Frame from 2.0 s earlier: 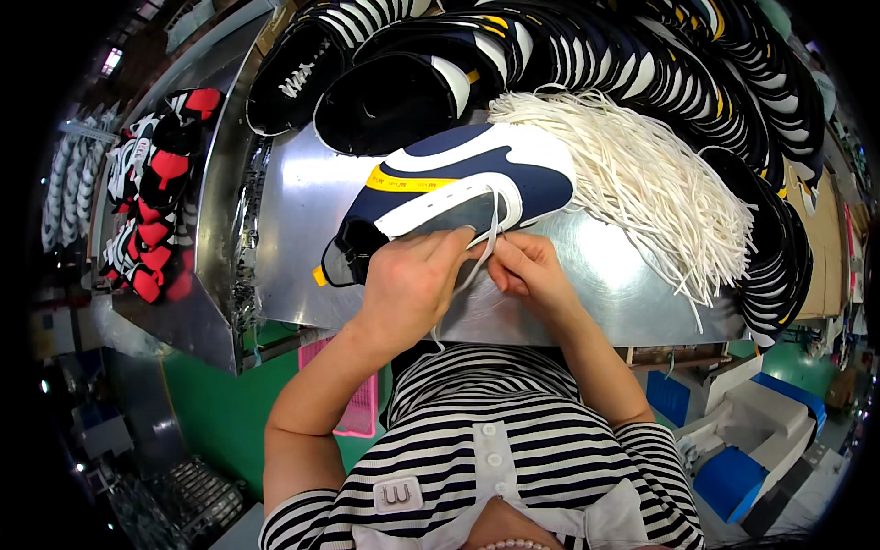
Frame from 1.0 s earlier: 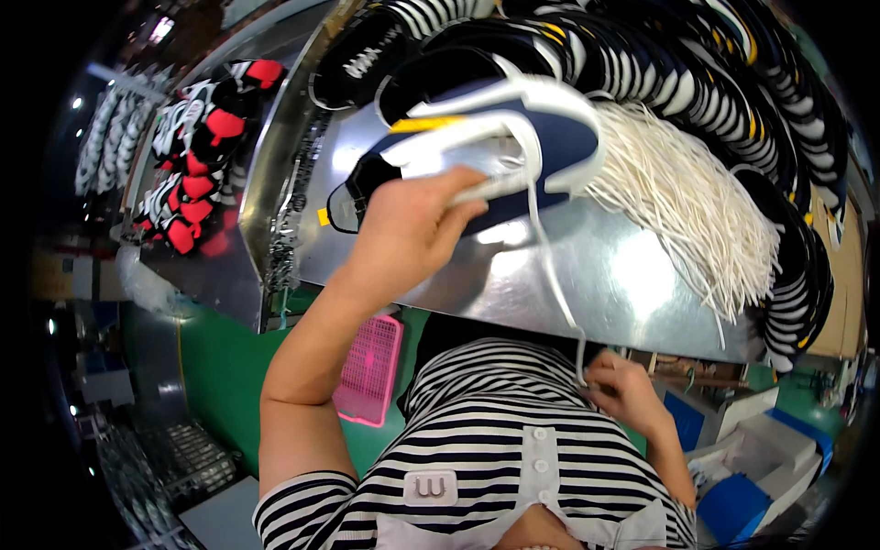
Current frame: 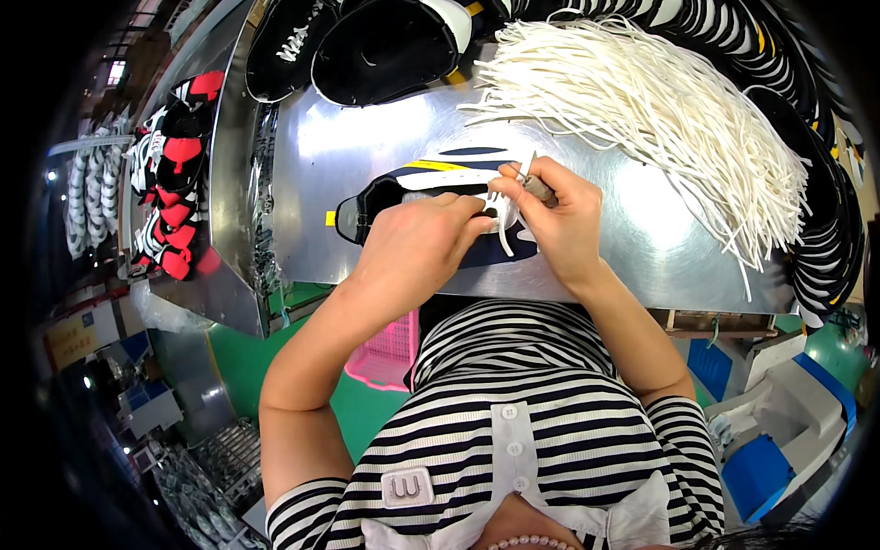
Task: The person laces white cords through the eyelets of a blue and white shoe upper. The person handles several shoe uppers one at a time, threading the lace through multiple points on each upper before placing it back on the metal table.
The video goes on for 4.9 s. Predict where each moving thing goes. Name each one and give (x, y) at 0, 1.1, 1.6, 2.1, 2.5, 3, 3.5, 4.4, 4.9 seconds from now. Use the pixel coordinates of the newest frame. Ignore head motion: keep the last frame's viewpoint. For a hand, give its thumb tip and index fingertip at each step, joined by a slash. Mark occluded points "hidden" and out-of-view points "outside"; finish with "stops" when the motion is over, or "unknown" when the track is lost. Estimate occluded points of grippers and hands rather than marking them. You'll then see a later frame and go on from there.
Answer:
navy and white shoe upper: (447, 203) (450, 208) (457, 206) (462, 222) (466, 198) (465, 208) (489, 212) (519, 187) (499, 184)
white shoelace: (503, 209) (510, 187) (513, 191) (516, 209) (535, 255) (534, 252) (517, 244) (486, 217) (421, 173)
lacing awl with wrapped handle: (538, 190) hidden (547, 245) (580, 214) (606, 190) (599, 194) (613, 201) (652, 180) (631, 182)
left hand: (481, 227)/(474, 213) (498, 221)/(485, 221) (495, 219)/(482, 214) (483, 248)/(503, 227) (489, 237)/(486, 213) (488, 205)/(489, 189) (386, 198)/(385, 186) (422, 203)/(432, 206) (242, 182)/(234, 168)
right hand: (494, 182)/(508, 181) (521, 186)/(540, 164) (521, 239)/(531, 237) (521, 251)/(535, 228) (556, 206)/(583, 164) (549, 202)/(581, 174) (566, 208)/(589, 183) (623, 169)/(639, 166) (554, 201)/(569, 200)

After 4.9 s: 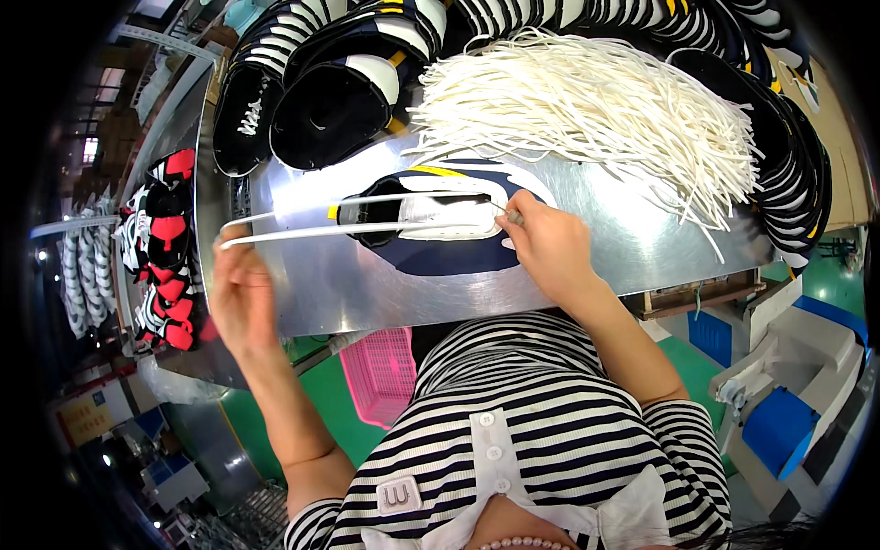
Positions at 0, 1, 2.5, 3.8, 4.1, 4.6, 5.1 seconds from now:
navy and white shoe upper: (447, 216) (441, 216) (444, 238) (441, 257) (440, 254) (441, 260) (455, 262)
white shoelace: (378, 220) (480, 235) (485, 239) (394, 255) (478, 269) (488, 260) (504, 261)
lacing awl with wrapped handle: (567, 183) (519, 200) hidden hidden hidden (478, 214) (513, 214)
left hand: (225, 255)/(216, 242) (430, 217)/(428, 213) (458, 229)/(453, 221) (126, 391)/(126, 371) (448, 301)/(439, 294) (462, 255)/(418, 215) (489, 245)/(438, 190)
right hand: (502, 219)/(516, 215) (488, 206)/(481, 205) (496, 223)/(500, 216) (479, 188)/(485, 175) (482, 184)/(484, 173) (483, 225)/(474, 205) (493, 228)/(490, 205)

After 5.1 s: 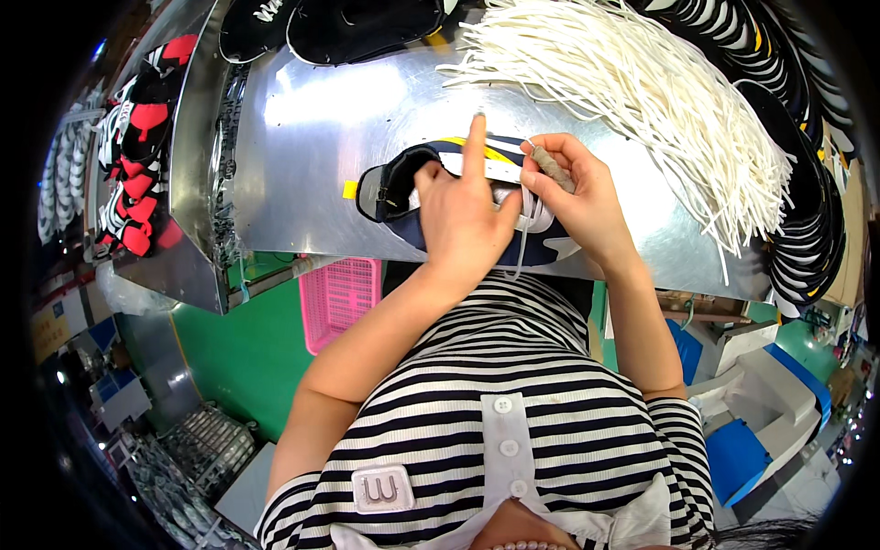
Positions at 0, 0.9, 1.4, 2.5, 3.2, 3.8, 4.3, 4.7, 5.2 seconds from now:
navy and white shoe upper: (470, 199) (472, 210) (483, 198) (482, 149) (487, 167) (489, 167) (491, 183) (484, 194) (469, 202)
white shoelace: (525, 213) (515, 212) (528, 206) (528, 186) (523, 181) (532, 182) (530, 211) (512, 246) (505, 207)
lacing awl with wrapped handle: (550, 166) (540, 159) (566, 213) (562, 265) (554, 181) (555, 231) (531, 220) (511, 211) (535, 173)
left hand: (512, 192)/(477, 116) (479, 238)/(498, 184) (479, 226)/(479, 196) (490, 195)/(485, 181) (506, 215)/(492, 186) (503, 207)/(494, 179) (494, 230)/(488, 202) (488, 249)/(489, 237) (485, 227)/(436, 151)
right hand: (525, 174)/(525, 150) (525, 168)/(534, 146) (535, 225)/(557, 205) (539, 260)/(523, 258) (517, 171)/(519, 158) (537, 225)/(544, 219) (547, 233)/(559, 218) (502, 221)/(492, 200) (499, 176)/(491, 165)

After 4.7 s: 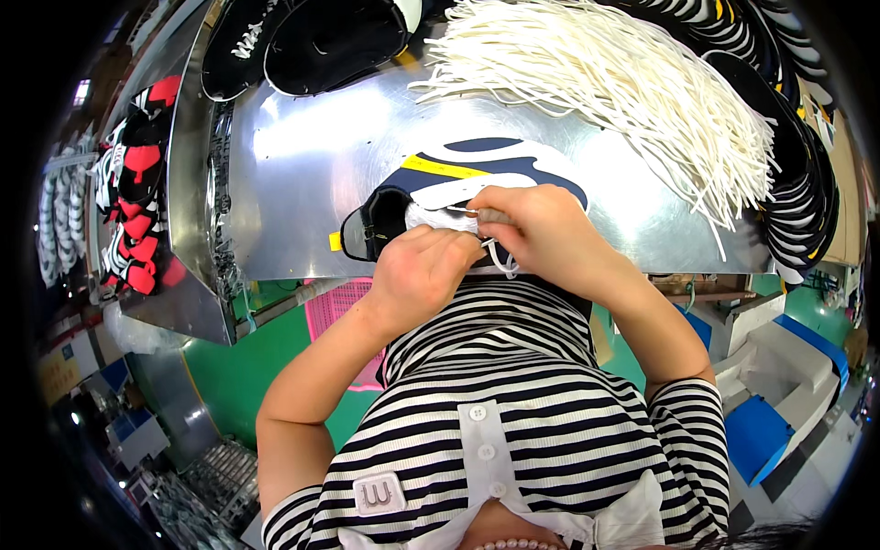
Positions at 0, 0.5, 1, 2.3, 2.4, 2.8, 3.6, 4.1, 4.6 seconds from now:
navy and white shoe upper: (465, 203) (451, 213) (439, 220) (454, 199) (457, 197) (455, 196) (465, 168) (457, 152) (448, 184)
white shoelace: (498, 250) (485, 213) (478, 224) (476, 200) (479, 199) (481, 199) (507, 180) (506, 169) (504, 184)
lacing awl with wrapped handle: (492, 216) (510, 176) (517, 214) (504, 171) (497, 170) (508, 174) (557, 235) (555, 232) (547, 203)
left hand: (476, 256)/(473, 244) (469, 235)/(414, 168) (455, 212)/(426, 179) (460, 214)/(434, 161) (465, 211)/(440, 158) (466, 210)/(440, 158) (489, 213)/(485, 188) (472, 207)/(474, 181) (460, 204)/(460, 191)
right hand: (485, 227)/(473, 208) (475, 183)/(467, 174) (491, 214)/(498, 197) (492, 182)/(498, 169) (497, 178)/(498, 168) (500, 184)/(506, 174) (528, 240)/(527, 221) (518, 230)/(524, 219) (503, 220)/(495, 207)

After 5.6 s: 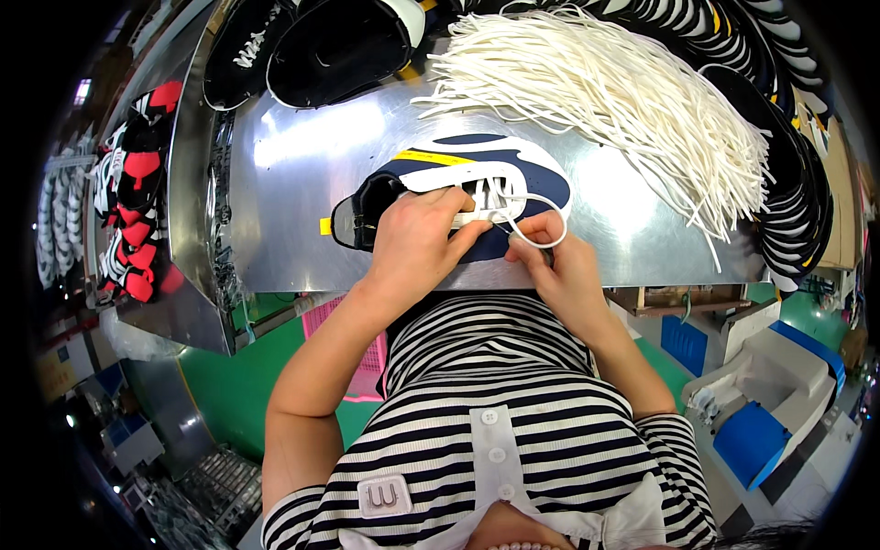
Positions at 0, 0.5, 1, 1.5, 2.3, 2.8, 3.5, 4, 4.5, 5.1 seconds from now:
navy and white shoe upper: (454, 195) (453, 211) (439, 209) (431, 218) (435, 223) (430, 222) (424, 219) (427, 221) (434, 221) (437, 222)
white shoelace: (509, 209) (497, 211) (474, 232) (460, 230) (465, 223) (467, 217) (465, 224) (464, 224) (467, 220) (460, 218)
lacing awl with wrapped handle: hidden hidden hidden (475, 211) (516, 187) (488, 173) (493, 198) (494, 202) (506, 189) (513, 199)
left hand: (484, 226)/(465, 212) (471, 249)/(466, 233) (454, 249)/(452, 241) (453, 251)/(456, 243) (444, 214)/(415, 164) (448, 201)/(427, 173) (452, 212)/(422, 176) (446, 212)/(417, 177) (451, 218)/(427, 174) (449, 229)/(423, 176)
right hand: (516, 244)/(522, 238) (493, 228)/(507, 220) (542, 254)/(548, 244) (478, 230)/(475, 214) (481, 210)/(484, 210) (460, 184)/(458, 180) (478, 211)/(482, 198) (476, 211)/(476, 186) (488, 202)/(489, 175) (483, 195)/(478, 179)

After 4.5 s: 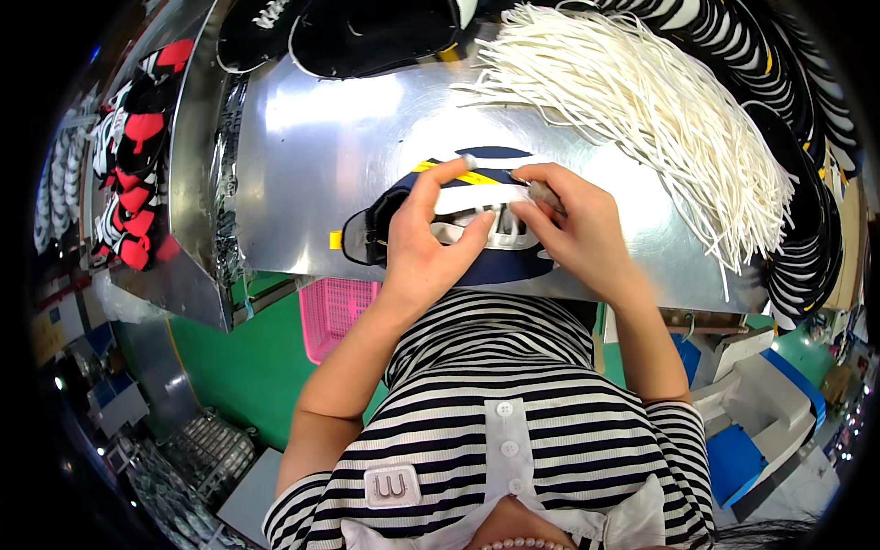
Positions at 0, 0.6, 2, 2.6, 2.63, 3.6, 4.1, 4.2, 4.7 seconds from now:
navy and white shoe upper: (465, 220) (468, 222) (478, 207) (474, 200) (474, 200) (479, 240) (476, 295) (468, 295) (511, 288)
white shoelace: (499, 223) (492, 221) (495, 202) (496, 195) (497, 195) (505, 236) (509, 296) (504, 297) (519, 309)
lacing awl with wrapped handle: (543, 197) (550, 210) (528, 225) (525, 255) (525, 255) (576, 196) hidden hidden hidden
left hand: (483, 218)/(461, 168) (480, 230)/(458, 170) (485, 250)/(472, 226) (482, 241)/(470, 217) (482, 243)/(473, 219) (481, 258)/(450, 261) (456, 328)/(467, 277) (452, 331)/(461, 278) (457, 333)/(446, 288)
right hand: (523, 207)/(527, 179) (519, 200)/(518, 184) (492, 220)/(494, 219) (510, 255)/(519, 247) (510, 254)/(518, 247) (560, 187)/(560, 177) (579, 227)/(569, 244) (562, 227)/(548, 247) (553, 271)/(523, 275)

